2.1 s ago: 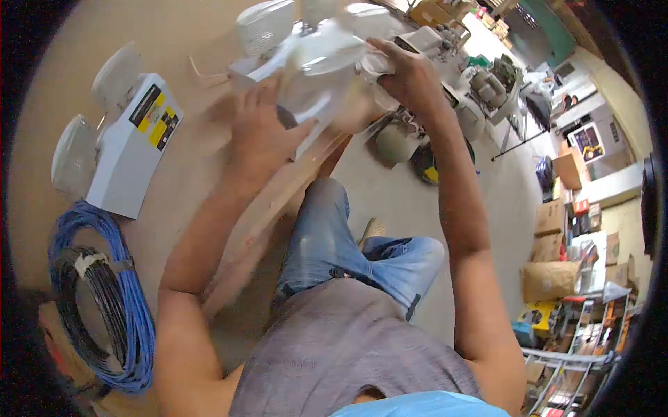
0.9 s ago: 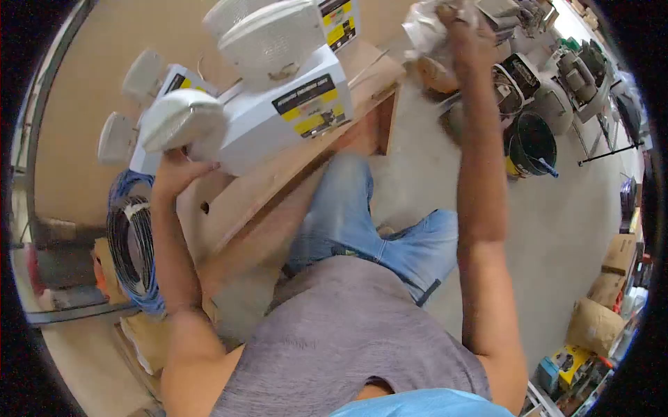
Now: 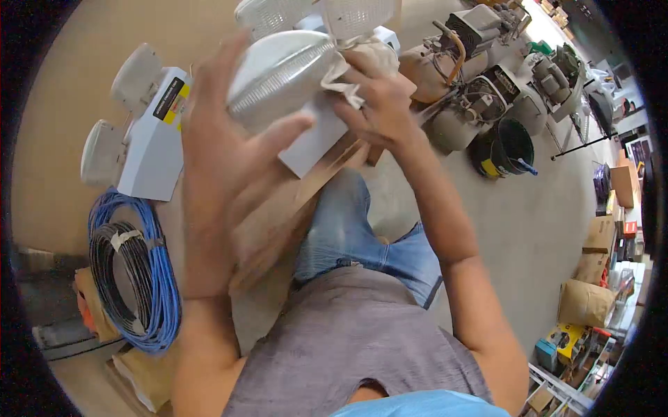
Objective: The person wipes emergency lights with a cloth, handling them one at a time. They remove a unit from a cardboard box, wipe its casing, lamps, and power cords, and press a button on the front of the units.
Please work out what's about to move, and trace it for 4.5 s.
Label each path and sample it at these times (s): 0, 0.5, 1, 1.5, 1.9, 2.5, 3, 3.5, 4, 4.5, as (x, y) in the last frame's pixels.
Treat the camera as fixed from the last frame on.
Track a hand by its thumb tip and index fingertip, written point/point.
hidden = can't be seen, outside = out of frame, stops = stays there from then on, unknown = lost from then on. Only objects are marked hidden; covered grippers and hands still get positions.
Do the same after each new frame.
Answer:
white twin-lamp emergency light: (332, 115) (316, 123) (311, 120) (296, 126) (294, 137) (318, 112) (310, 129) (307, 123) (308, 123) (313, 114)
white cloth: (360, 65) (350, 84) (327, 29) (236, 80) (243, 89) (402, 51) (268, 76) (295, 58) (258, 66) (330, 47)
left hand: (286, 105)/(221, 40) (304, 65)/(268, 37) (299, 114)/(265, 62) (304, 114)/(275, 63) (300, 117)/(270, 63) (305, 111)/(260, 51) (293, 114)/(274, 49) (303, 107)/(270, 38) (299, 112)/(276, 54) (297, 99)/(267, 42)
right hand: (335, 110)/(331, 79) (323, 118)/(317, 101) (319, 52)/(330, 12) (245, 78)/(252, 57) (244, 104)/(241, 57) (406, 39)/(418, 30) (311, 90)/(301, 61) (325, 78)/(318, 52) (316, 54)/(306, 33) (337, 47)/(344, 35)

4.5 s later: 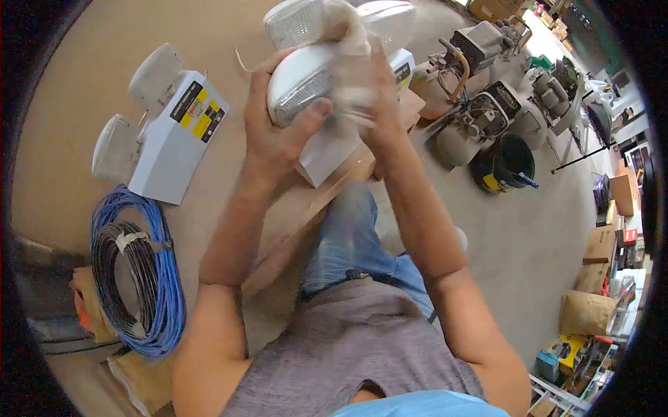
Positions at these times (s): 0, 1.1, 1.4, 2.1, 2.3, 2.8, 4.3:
white twin-lamp emergency light: (339, 123) (347, 114) (355, 111) (339, 120) (342, 114) (353, 111) (352, 108)
white cloth: (350, 63) (288, 157) (288, 158) (370, 72) (351, 118) (414, 60) (353, 11)
left hand: (326, 108)/(298, 53) (284, 87)/(298, 74) (286, 86)/(302, 76) (307, 161)/(300, 97) (304, 164)/(298, 111) (309, 163)/(299, 100) (312, 161)/(300, 95)
right hand: (357, 62)/(362, 52) (286, 169)/(287, 146) (296, 176)/(285, 146) (357, 95)/(363, 79) (327, 139)/(333, 116) (399, 67)/(420, 53) (351, 13)/outside

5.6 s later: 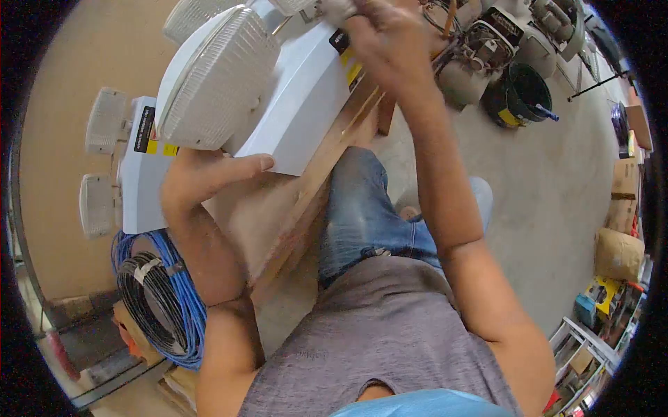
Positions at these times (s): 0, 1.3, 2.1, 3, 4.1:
white twin-lamp emergency light: (297, 89) (299, 84) (297, 86) (304, 83) (282, 97)
white cloth: (339, 10) (340, 19) (344, 51) (384, 114) (352, 87)
left hand: (262, 166)/(243, 100) (262, 167)/(239, 104) (260, 167)/(237, 97) (245, 146)/(221, 89) (218, 157)/(201, 97)
right hand: (349, 9)/(346, 5) outside (346, 45)/(362, 50) (396, 98)/(402, 89) (368, 77)/(375, 67)

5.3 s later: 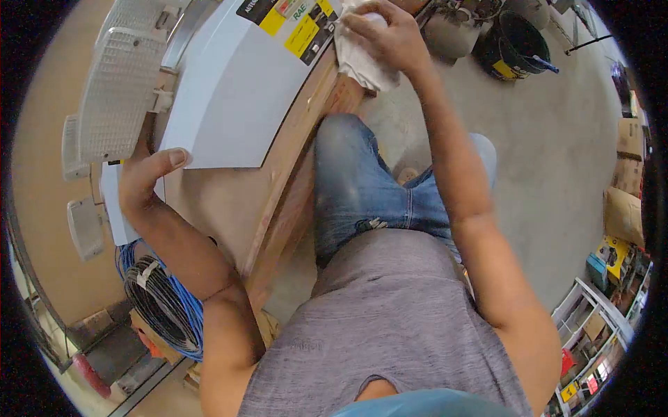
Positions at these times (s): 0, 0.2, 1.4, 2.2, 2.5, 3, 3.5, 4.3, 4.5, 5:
white twin-lamp emergency light: (240, 73) (239, 74) (243, 69) (242, 67) (248, 72) (251, 68) (249, 73) (252, 82) stops
white cloth: (363, 54) (369, 47) (372, 16) (294, 101) outside outside (362, 55) (360, 46) (364, 44) (359, 53)
left hand: (175, 158)/(157, 95) (176, 159)/(158, 95) (181, 148)/(168, 110) (200, 147)/(203, 136) (210, 148)/(209, 143) (205, 145)/(198, 127) (205, 147)/(192, 123) (198, 151)/(169, 117) stops
right hand: (355, 15)/(365, 8) (332, 27)/(333, 6) outside (292, 49)/(294, 34) outside (269, 34)/(267, 13) (342, 26)/(360, 23) (320, 24)/outside (322, 18)/outside (321, 27)/(325, 1)

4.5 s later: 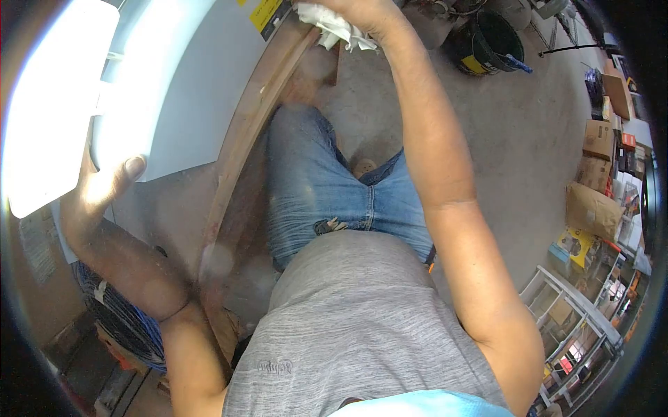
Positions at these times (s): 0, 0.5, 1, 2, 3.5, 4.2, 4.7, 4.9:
white twin-lamp emergency light: (198, 68) (193, 67) (195, 59) (186, 48) (191, 48) (191, 43) (190, 49) (191, 51)
white cloth: (336, 26) (329, 35) (331, 25) (264, 65) (279, 77) (283, 78) (285, 88) (297, 86)
left hand: (137, 157)/(108, 117) (135, 162)/(106, 112) (125, 157)/(111, 92) (112, 149)/(103, 89) (123, 142)/(106, 75) (118, 143)/(107, 85) (115, 143)/(96, 72) (117, 144)/(100, 76)
right hand: outside (288, 2)/outside outside (203, 129)/(229, 55) (283, 40)/outside (282, 45)/(294, 12) (289, 41)/outside (297, 44)/outside

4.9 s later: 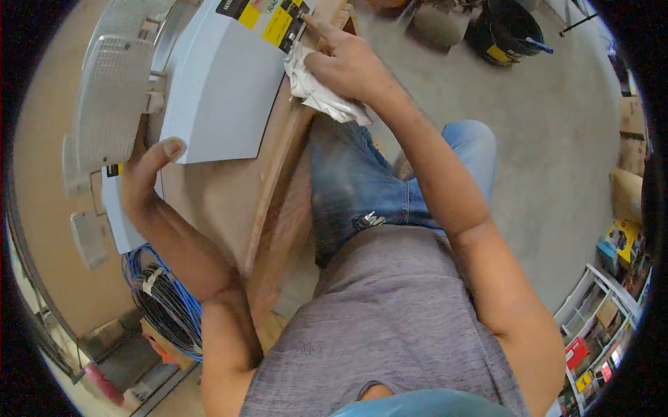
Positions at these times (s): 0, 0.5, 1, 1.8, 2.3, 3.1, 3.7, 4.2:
white twin-lamp emergency light: (224, 73) (232, 71) (236, 70) (235, 77) (226, 43) (187, 85) (169, 114) (204, 144)
white cloth: (318, 92) (336, 40) (311, 62) (242, 167) (193, 103) outside hidden (59, 147)
left hand: (171, 146)/(149, 96) (180, 147)/(159, 99) (185, 147)/(162, 99) (178, 123)/(166, 107) (184, 135)/(174, 114) (164, 162)/(141, 102) (166, 117)/(118, 85) (195, 118)/(152, 84)
right hand: (310, 57)/(313, 17) (338, 19)/(340, 1) (308, 23)/(313, 4) (243, 168)/(239, 149) (194, 114)/(188, 104) (209, 23)/(196, 7) (66, 127)/(50, 105) (83, 179)/(70, 161)

